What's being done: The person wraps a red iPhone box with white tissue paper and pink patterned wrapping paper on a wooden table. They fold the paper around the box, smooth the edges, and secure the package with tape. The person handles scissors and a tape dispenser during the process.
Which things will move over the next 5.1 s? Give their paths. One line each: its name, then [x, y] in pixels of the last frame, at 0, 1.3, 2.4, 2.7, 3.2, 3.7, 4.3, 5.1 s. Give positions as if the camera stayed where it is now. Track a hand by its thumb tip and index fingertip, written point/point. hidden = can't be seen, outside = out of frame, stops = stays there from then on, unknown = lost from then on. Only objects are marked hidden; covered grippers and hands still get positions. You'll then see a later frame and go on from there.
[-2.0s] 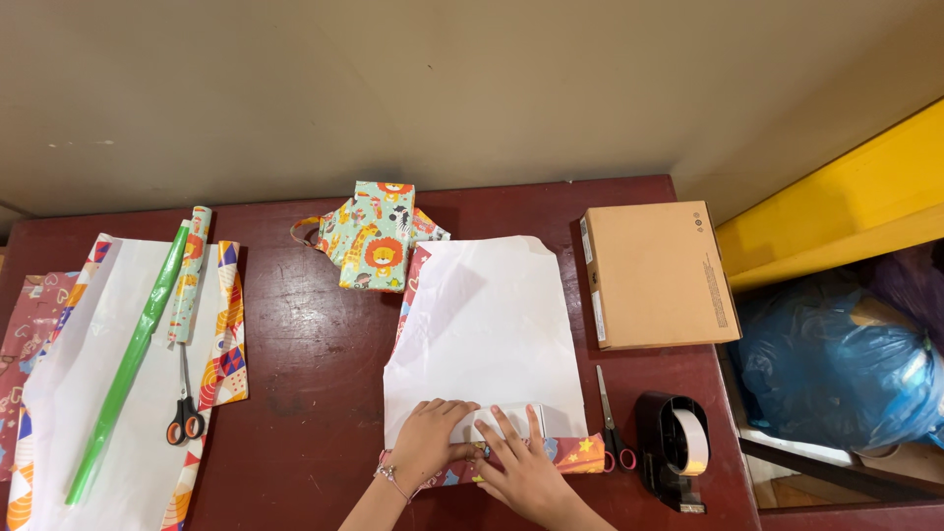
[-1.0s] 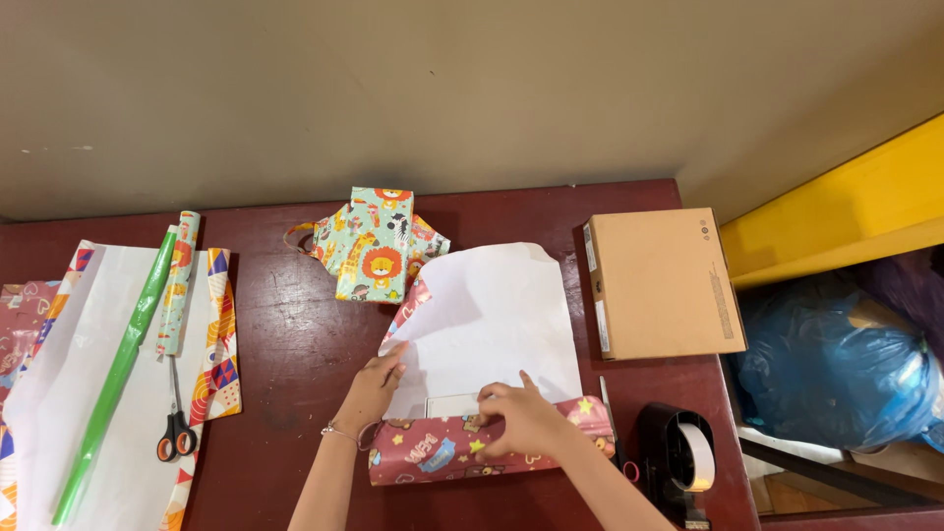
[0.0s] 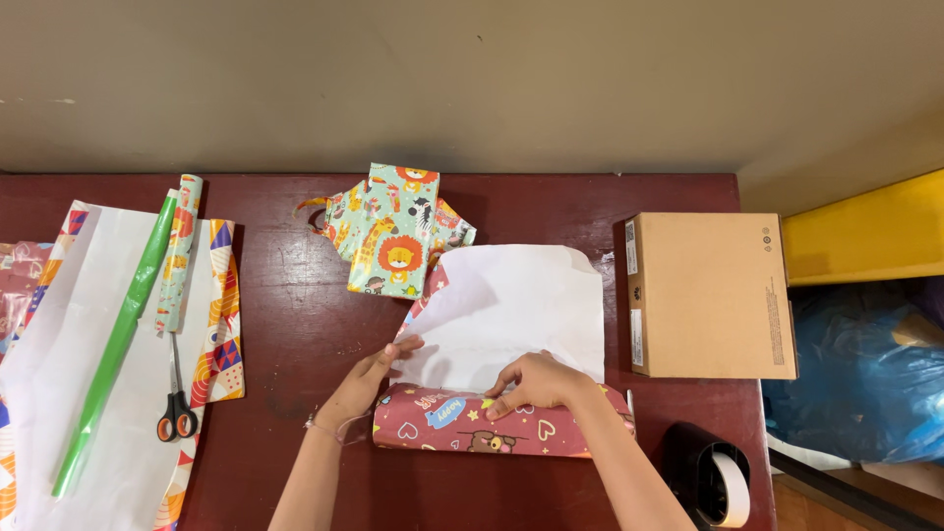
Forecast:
pink bear-patterned wrapping paper: [501, 357] [513, 359] [497, 369] [489, 380] [487, 386] stops
left hand: [398, 345]/[423, 340] [463, 368]/[447, 345] [399, 326]/[395, 304] [354, 349]/[335, 324] [462, 448]/[429, 420] [465, 444]/[433, 417] [476, 450]/[434, 407] [476, 423]/[416, 393]
right hand: [492, 421]/[493, 399] [492, 454]/[500, 393] [493, 385]/[499, 365] [486, 392]/[491, 373] [480, 398]/[490, 378] [483, 391]/[495, 365] [505, 366]/[500, 356] [478, 402]/[499, 362]

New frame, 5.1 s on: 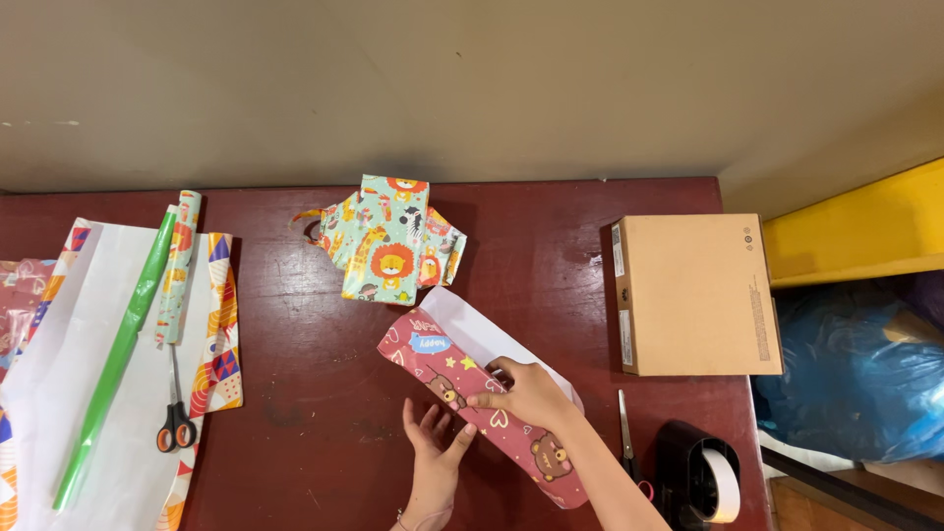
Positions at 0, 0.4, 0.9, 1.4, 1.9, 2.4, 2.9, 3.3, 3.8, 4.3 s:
pink bear-patterned wrapping paper: [481, 395] [480, 414] [460, 419] [499, 403] [461, 430] [475, 428] [488, 444] [490, 442] [506, 449] [501, 449]
left hand: [468, 427]/[410, 400] [459, 419]/[444, 393] [444, 441]/[446, 416] [463, 444]/[438, 391] [463, 432]/[422, 391] [463, 443]/[436, 395] [470, 448]/[470, 393] [470, 450]/[475, 395] [467, 459]/[492, 404] [489, 487]/[503, 446]
right hand: [469, 405]/[490, 366] [503, 380]/[497, 395] [486, 400]/[481, 403] [490, 440]/[506, 384] [498, 478]/[479, 444] [474, 491]/[475, 427] [504, 396]/[519, 349] [542, 363]/[549, 322] [554, 370]/[543, 347] [552, 369]/[543, 362]

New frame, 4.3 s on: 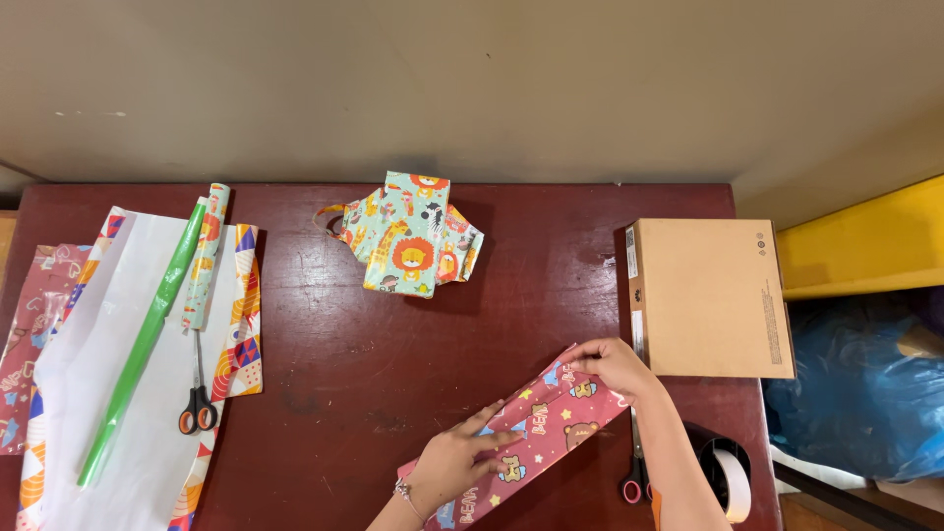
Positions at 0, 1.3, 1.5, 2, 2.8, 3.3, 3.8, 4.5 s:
pink bear-patterned wrapping paper: [519, 440] [503, 434] [504, 427] [504, 415] [501, 409] [501, 409] [498, 414] [489, 412]
left hand: [509, 475]/[523, 436] [420, 429]/[381, 403] [394, 426]/[371, 424] [397, 398]/[403, 407] [392, 392]/[385, 408] [389, 406]/[390, 422] [526, 442]/[519, 395] [520, 439]/[511, 387]
right hand: [571, 365]/[562, 358] [498, 424]/[496, 392] [499, 418]/[500, 389] [499, 407]/[502, 379] [496, 399]/[504, 373] [497, 401]/[506, 376] [527, 391]/[516, 370] [585, 399]/[587, 381]

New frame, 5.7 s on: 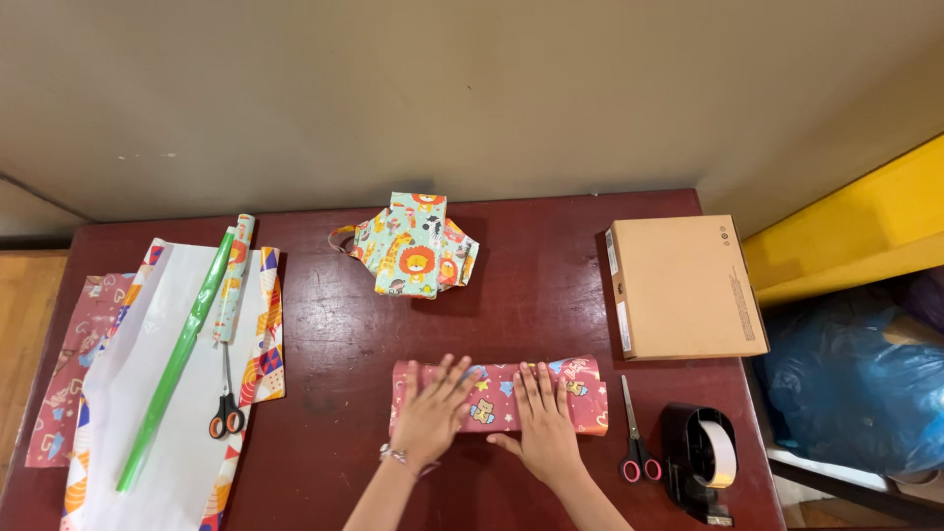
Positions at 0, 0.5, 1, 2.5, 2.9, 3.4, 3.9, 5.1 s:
pink bear-patterned wrapping paper: [499, 397] [493, 395] [491, 396] [534, 408] [533, 409] [533, 409] hidden [535, 409]
black tape dispenser: [699, 459] [699, 459] [699, 459] [686, 437] [689, 434] [687, 432] [688, 431] [705, 435]
left hand: [469, 403]/[477, 368] [393, 376]/[397, 395] [436, 397]/[426, 366] [532, 422]/[536, 385] stops
right hand: [487, 437]/[520, 369] [484, 434]/[512, 365] [484, 433]/[511, 365] [698, 486]/[702, 479] [723, 476]/[721, 468] [724, 475]/[723, 464] [722, 475]/[722, 466] [734, 475]/[726, 447]

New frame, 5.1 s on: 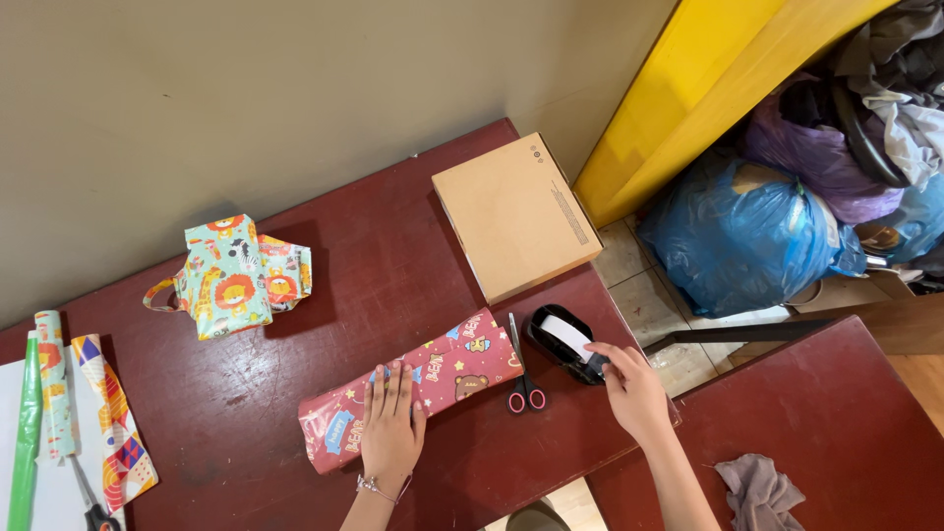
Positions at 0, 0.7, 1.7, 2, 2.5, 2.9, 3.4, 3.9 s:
right hand: [605, 369]/[588, 347] [625, 385]/[600, 360] [621, 384]/[639, 349] [621, 382]/[621, 372] [626, 377]/[620, 385] [616, 380]/[614, 360] [619, 382]/[585, 350] [623, 382]/[587, 354]

